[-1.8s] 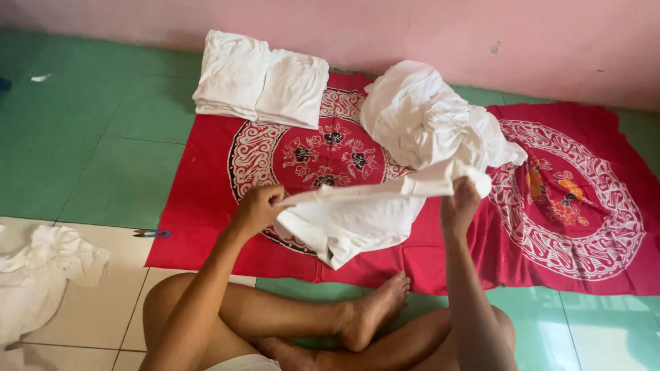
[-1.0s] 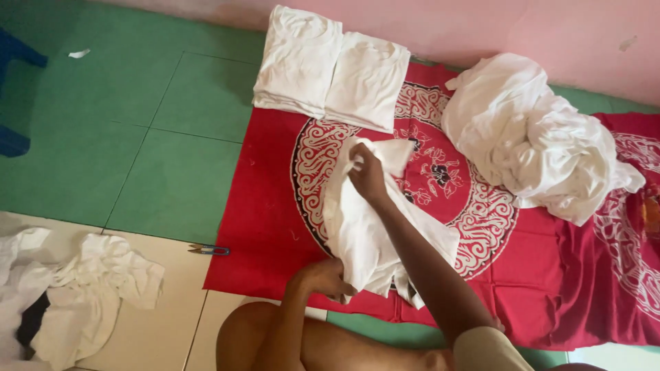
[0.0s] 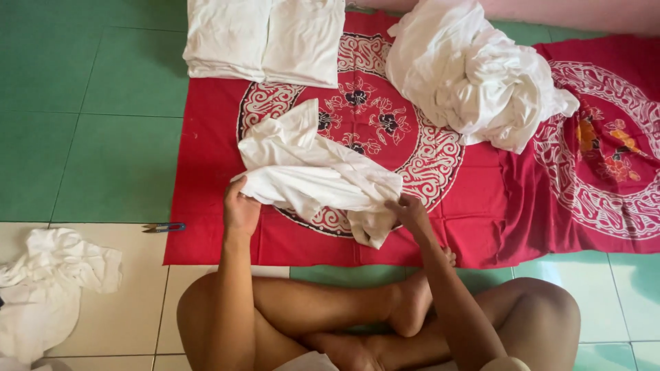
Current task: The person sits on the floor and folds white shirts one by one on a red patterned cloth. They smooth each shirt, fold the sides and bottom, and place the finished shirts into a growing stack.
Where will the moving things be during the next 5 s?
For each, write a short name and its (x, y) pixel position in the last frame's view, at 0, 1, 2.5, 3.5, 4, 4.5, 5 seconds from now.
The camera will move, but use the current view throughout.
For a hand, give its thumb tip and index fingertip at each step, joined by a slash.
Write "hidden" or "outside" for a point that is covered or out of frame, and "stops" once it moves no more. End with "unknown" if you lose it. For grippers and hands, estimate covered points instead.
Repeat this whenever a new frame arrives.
white T-shirt with a small black label: (322, 179) (344, 158) (364, 187) (375, 202) (376, 207) (370, 175) (360, 170)
left hand: (246, 175)/(249, 170) (233, 169)/(233, 173) (271, 253)/(262, 251) (263, 249)/(261, 249) (265, 274)/(270, 273) (256, 153)/(255, 155) (265, 220)/(254, 217)
right hand: (384, 203)/(394, 206) (448, 147)/(449, 148) (488, 237)/(490, 232) (522, 263)/(500, 244) (520, 262)/(503, 241) (495, 175)/(492, 183) (475, 199)/(484, 190)

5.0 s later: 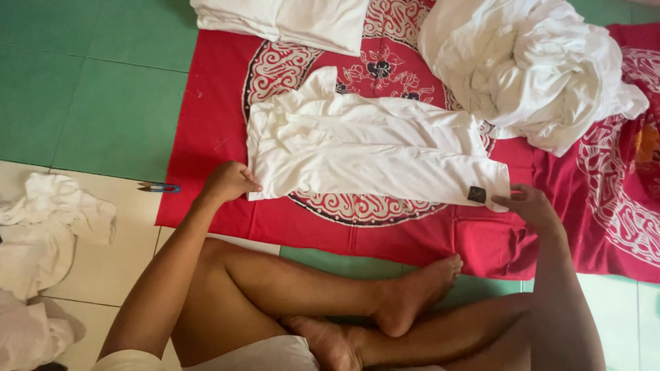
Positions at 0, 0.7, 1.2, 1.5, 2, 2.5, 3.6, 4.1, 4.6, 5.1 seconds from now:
white T-shirt with a small black label: (369, 149) (370, 150) (368, 160) (367, 172) (368, 171) (367, 173) (366, 173) (366, 165) (371, 165) (358, 158)
left hand: (262, 191)/(250, 186) (258, 199)/(251, 187) (230, 171)/(232, 174) (233, 192)/(229, 190) (230, 200)/(225, 195) (227, 204)/(223, 201) (308, 223)/(310, 177) (309, 223)/(310, 178) (308, 223)/(310, 179) (305, 218)/(305, 175)
right hand: (494, 199)/(508, 189) (492, 198)/(494, 199) (522, 209)/(522, 208) (513, 232)/(514, 227) (507, 239)/(514, 237) (506, 251)/(509, 247) (462, 178)/(455, 169) (453, 152)/(451, 137) (362, 135)/(356, 129) (294, 69)/(277, 40)

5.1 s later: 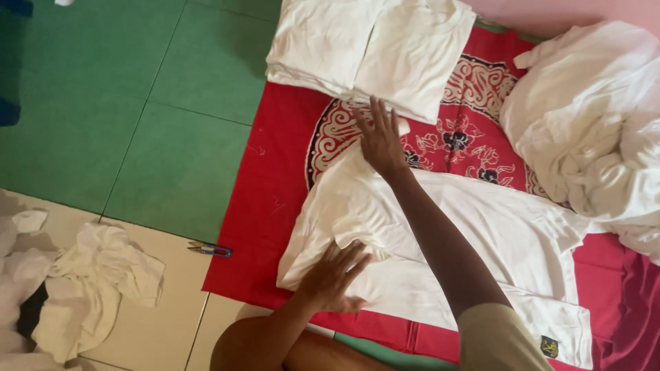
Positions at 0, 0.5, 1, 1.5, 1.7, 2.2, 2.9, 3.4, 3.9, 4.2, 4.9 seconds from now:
white T-shirt with a small black label: (433, 247) (422, 249) (424, 246) (424, 243) (426, 247) (427, 253) (443, 264) (439, 261) (435, 264) (434, 261) (440, 272)
left hand: (364, 303)/(370, 256) (364, 303)/(369, 253) (357, 303)/(370, 258) (360, 304)/(369, 256) (362, 304)/(370, 257) (291, 255)/(274, 247) (280, 265)/(274, 262) (274, 283)/(268, 279) (336, 277)/(341, 270) (336, 283)/(352, 255) (316, 259)/(305, 255)
right hand: (365, 133)/(354, 104) (369, 146)/(365, 138) (389, 176)/(385, 166) (542, 224)/(561, 206) (543, 242)/(564, 220) (555, 334)/(574, 326) (597, 366)/(591, 358) outside/(585, 367) (577, 327)/(571, 309) (573, 314)/(570, 307) (487, 314)/(482, 290)

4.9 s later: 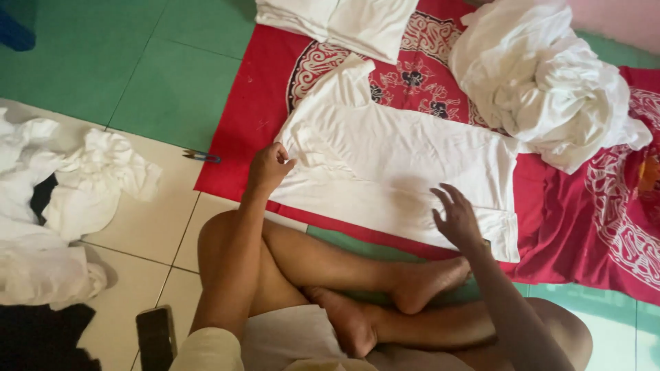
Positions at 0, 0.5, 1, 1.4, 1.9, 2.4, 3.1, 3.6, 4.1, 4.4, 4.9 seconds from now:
white T-shirt with a small black label: (397, 173) (391, 175) (385, 166) (390, 166) (396, 171) (391, 168) (392, 171) (400, 172) (392, 171) (385, 165) (398, 171)
left hand: (295, 164)/(286, 160) (289, 182)/(276, 173) (287, 135)/(303, 158) (307, 152)/(297, 160) (305, 162)/(297, 156) (294, 182)/(290, 160) (299, 182)/(300, 169) (297, 150)/(291, 140) (292, 127)/(287, 123) (288, 127)/(282, 122) (301, 109)/(297, 108)
right hand: (436, 211)/(431, 189) (321, 157)/(319, 150) (339, 145)/(337, 137) (332, 204)/(326, 200) (302, 209)/(297, 194) (339, 189)/(354, 171) (336, 201)/(334, 178) (456, 221)/(471, 197) (476, 203)/(484, 196) stops

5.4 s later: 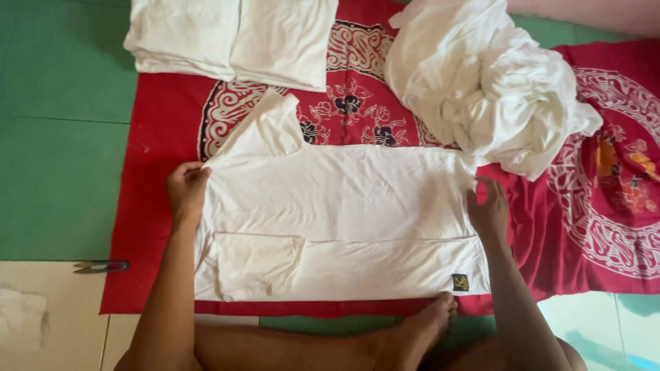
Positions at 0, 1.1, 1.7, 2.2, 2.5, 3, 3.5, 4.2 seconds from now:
left hand: (208, 169)/(204, 164) (254, 186)/(221, 144) (256, 190)/(218, 145) (257, 191)/(220, 149) (259, 189)/(220, 149) (249, 173)/(233, 153) (263, 98)/(256, 93) (256, 95)/(258, 90)
right hand: (469, 189)/(476, 179) (300, 121)/(309, 108) (317, 114)/(309, 92) (270, 100)/(268, 94) (265, 81)/(268, 77) (304, 111)/(313, 106) (302, 112)/(310, 102) (462, 171)/(452, 160)

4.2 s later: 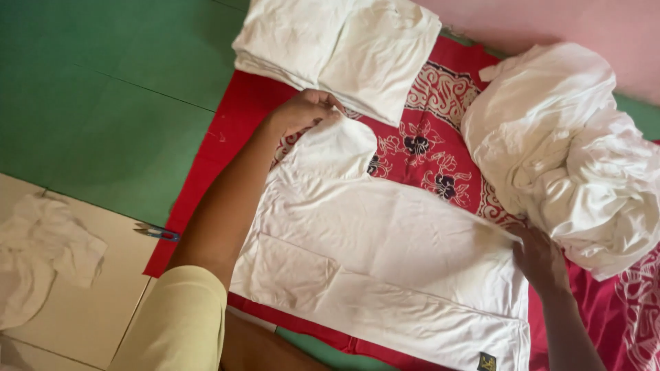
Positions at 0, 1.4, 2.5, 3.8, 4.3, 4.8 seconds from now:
white T-shirt with a small black label: (387, 258) (383, 292) stops
left hand: (339, 116)/(342, 112) (270, 229)/(272, 217) (291, 276)/(288, 221) (290, 292)/(283, 241) stops
right hand: (521, 242)/(513, 228) (524, 347)/(517, 334) (301, 235)/(311, 221) (519, 331)/(521, 315) (546, 330)/(539, 324) (533, 349)/(532, 341)

